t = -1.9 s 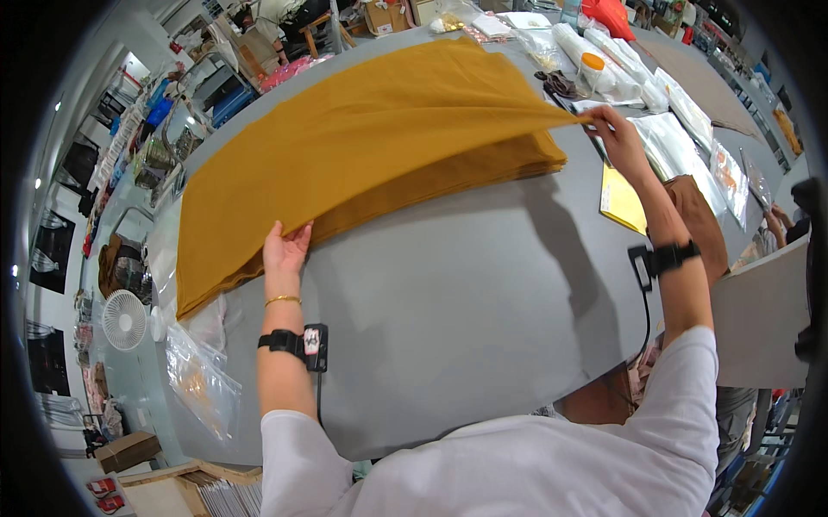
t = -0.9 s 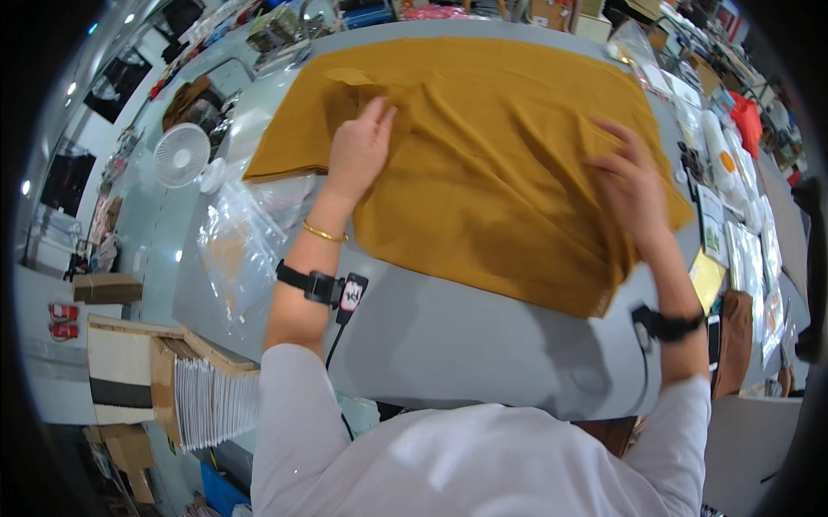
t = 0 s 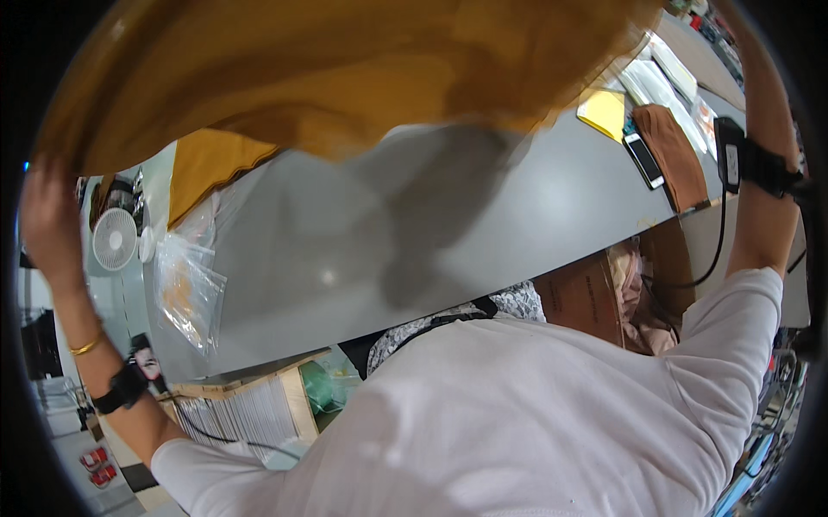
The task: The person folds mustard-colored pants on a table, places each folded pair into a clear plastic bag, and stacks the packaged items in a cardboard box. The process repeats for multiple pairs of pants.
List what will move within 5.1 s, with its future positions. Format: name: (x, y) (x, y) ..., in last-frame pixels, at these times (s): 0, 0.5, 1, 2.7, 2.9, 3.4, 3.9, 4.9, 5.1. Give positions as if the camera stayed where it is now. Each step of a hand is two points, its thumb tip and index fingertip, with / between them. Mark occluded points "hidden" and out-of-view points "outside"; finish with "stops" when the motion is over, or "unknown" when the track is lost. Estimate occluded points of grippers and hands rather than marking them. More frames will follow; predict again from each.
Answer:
mustard-colored garment: (362, 65) (343, 54) (316, 40) (390, 173) (402, 188) (390, 193) (390, 214) (416, 170) (416, 170)
clear plastic zip bag: hidden hidden hidden hidden hidden hidden hidden (216, 209) (345, 224)

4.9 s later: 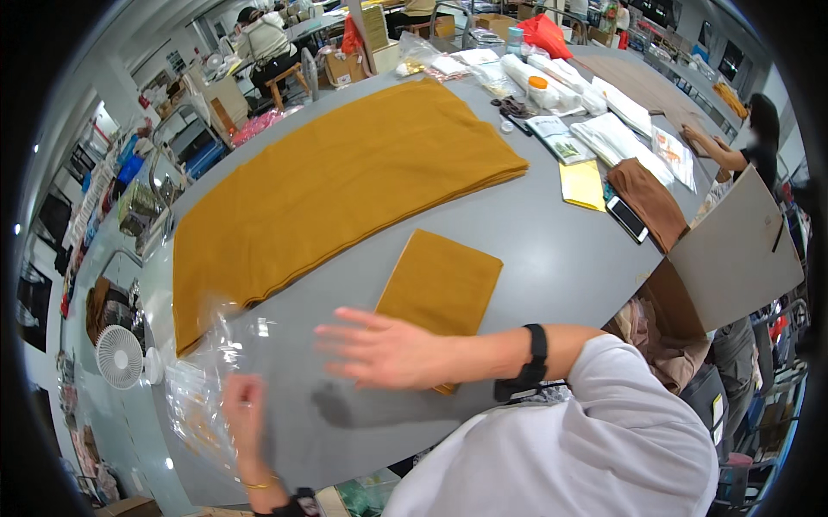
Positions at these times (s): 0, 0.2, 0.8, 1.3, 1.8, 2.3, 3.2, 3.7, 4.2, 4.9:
mustard-colored garment: (437, 295) (437, 295) (437, 295) (432, 314) (471, 312) (394, 326) (372, 332) (367, 327) stops
clear plastic zip bag: (233, 343) (376, 355) (403, 406) (329, 305) (368, 336) (380, 323) (373, 330) (368, 326) stops
left hand: (250, 389)/(249, 386) (352, 407)/(350, 405) (343, 414)/(344, 400) (385, 343)/(361, 317) (407, 369)/(406, 352) (403, 357)/(411, 323) (381, 394)/(366, 369) (402, 391)/(389, 358) (388, 416)/(385, 409) (380, 363)/(356, 326)
right hand: (361, 379)/(340, 362) (381, 404)/(364, 399) (463, 361)/(449, 345) (413, 330)/(402, 285) (462, 319)/(452, 304) (395, 362)/(373, 334) (427, 394)/(388, 381) (432, 341)/(407, 325) (402, 406)/(393, 402) (378, 331)/(349, 302)

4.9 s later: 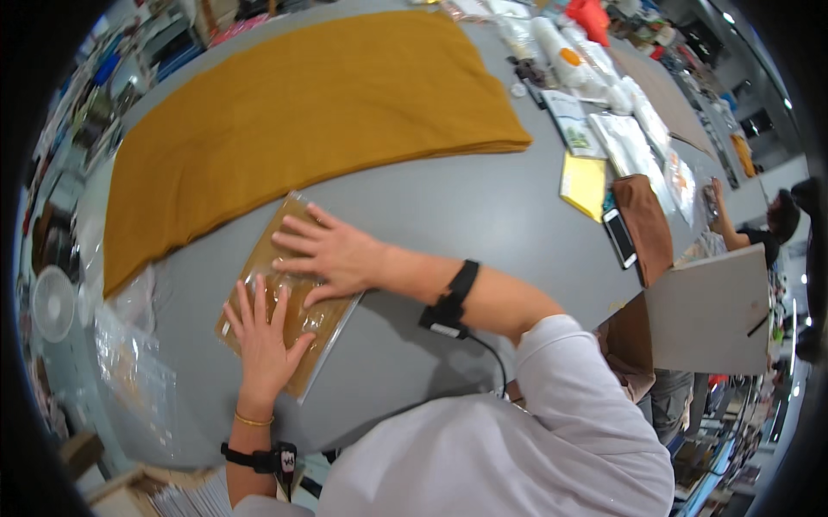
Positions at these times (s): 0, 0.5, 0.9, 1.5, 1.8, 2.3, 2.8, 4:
mustard-colored garment: (295, 295) (304, 289) (223, 359) (161, 513) (157, 506) hidden hidden hidden
mustard-colored garment: (310, 110) (310, 110) (310, 110) (310, 110) (310, 110) (295, 109) (308, 104) (309, 173)
clear plastic zip bag: (295, 295) (304, 289) (223, 359) (161, 513) (157, 506) hidden hidden hidden
left hand: (308, 338)/(285, 293) (319, 329)/(293, 287) (244, 433)/(220, 408) outside/(166, 511) outside (168, 460)/(186, 464) (275, 177)/(288, 196) (139, 269)/(142, 253)
right hand: (310, 304)/(281, 264) (327, 262)/(309, 224) (250, 410)/(228, 385) (308, 368)/(313, 363) (311, 374)/(319, 373) (445, 149)/(444, 140) (452, 145)/(444, 136) (637, 313)/(637, 301)

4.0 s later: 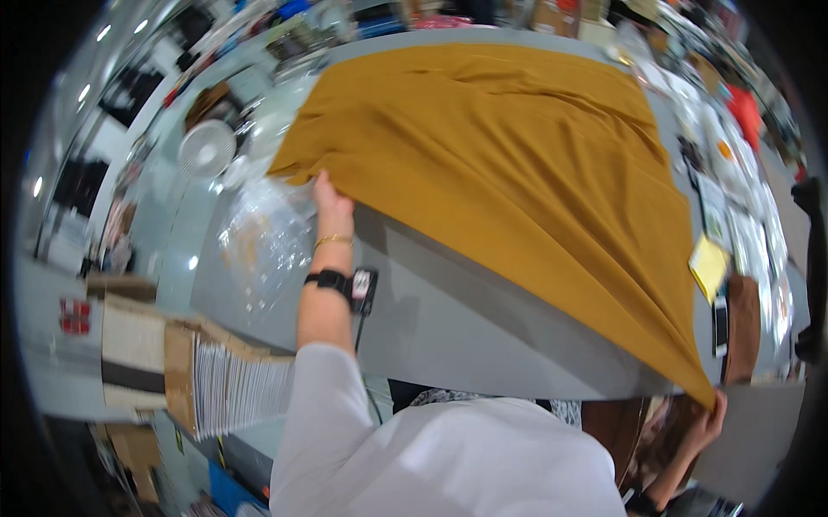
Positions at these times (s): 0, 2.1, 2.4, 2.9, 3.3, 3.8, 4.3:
mustard-colored garment: (498, 168) (503, 27) (470, 43) (538, 344) (507, 292) (514, 288) (509, 246)

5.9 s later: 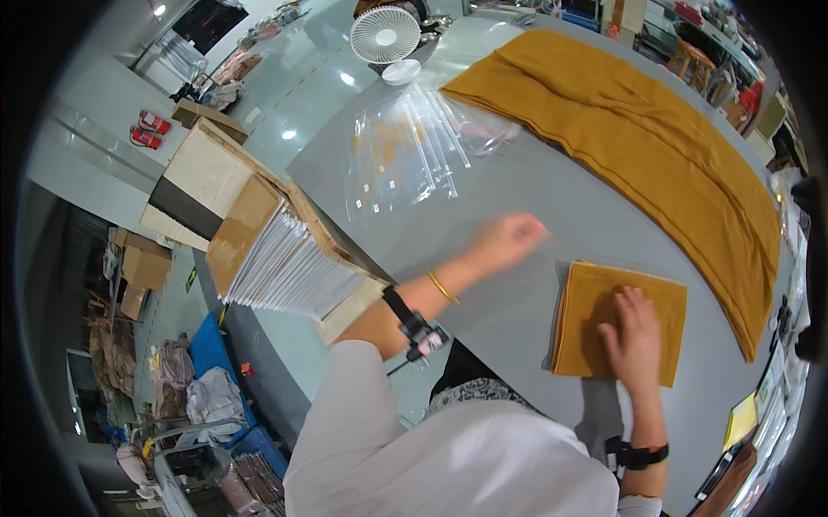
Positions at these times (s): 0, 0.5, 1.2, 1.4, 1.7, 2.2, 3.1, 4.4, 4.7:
mustard-colored garment: (618, 323) (618, 323) (618, 323) (618, 323) (618, 323) (618, 323) (647, 362) (587, 268) (594, 275)
clear plastic zip bag: hidden (400, 168) (549, 336) (562, 372) (579, 373) (562, 211) (560, 263) (585, 270) (591, 276)
left hand: (536, 238)/(536, 231) (415, 145)/(408, 144) (570, 316)/(575, 314) (558, 308)/(561, 301) (543, 336)/(550, 330) (545, 187)/(557, 181) (560, 312)/(573, 304) (569, 384)/(589, 339) (534, 398)/(549, 386)
right hand: (612, 331)/(626, 297) (580, 336)/(597, 298) (594, 337)/(602, 336) (629, 380)/(637, 381) (631, 400)/(634, 401) (650, 347)/(674, 316) (628, 354)/(642, 339) (580, 302)/(573, 272) (549, 347)/(543, 312)

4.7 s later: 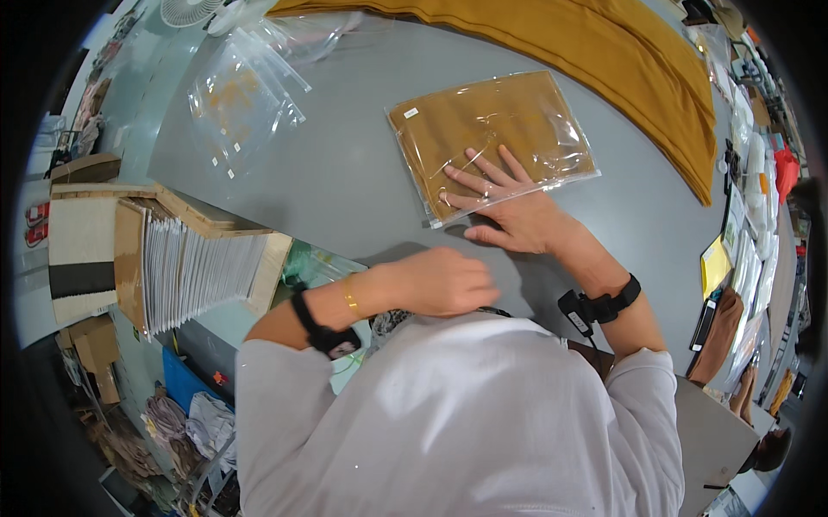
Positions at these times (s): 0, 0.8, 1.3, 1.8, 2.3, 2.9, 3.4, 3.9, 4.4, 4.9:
mustard-colored garment: (492, 140) (485, 138) (480, 136) (484, 134) (494, 154) (489, 136) (370, 234) (132, 255) (95, 287) (132, 244)
clear plastic zip bag: (492, 142) (488, 142) (483, 137) (487, 136) (498, 154) (489, 136) (366, 238) (129, 261) (93, 293) (130, 247)
left hand: (475, 296)/(487, 278) (459, 195)/(486, 149) (461, 211)/(485, 162) (420, 225)/(426, 216) (413, 228)/(417, 218) (495, 174)/(502, 127) (366, 291)/(374, 265) (132, 307)/(135, 272) (95, 338)/(81, 312) (121, 307)/(130, 276)
right hand: (470, 235)/(448, 198) (492, 233)/(493, 179) (531, 185)/(548, 136) (451, 236)/(450, 219) (588, 205)/(590, 197) (519, 157)/(518, 107) (423, 238)/(396, 187) (394, 231)/(369, 185) stops

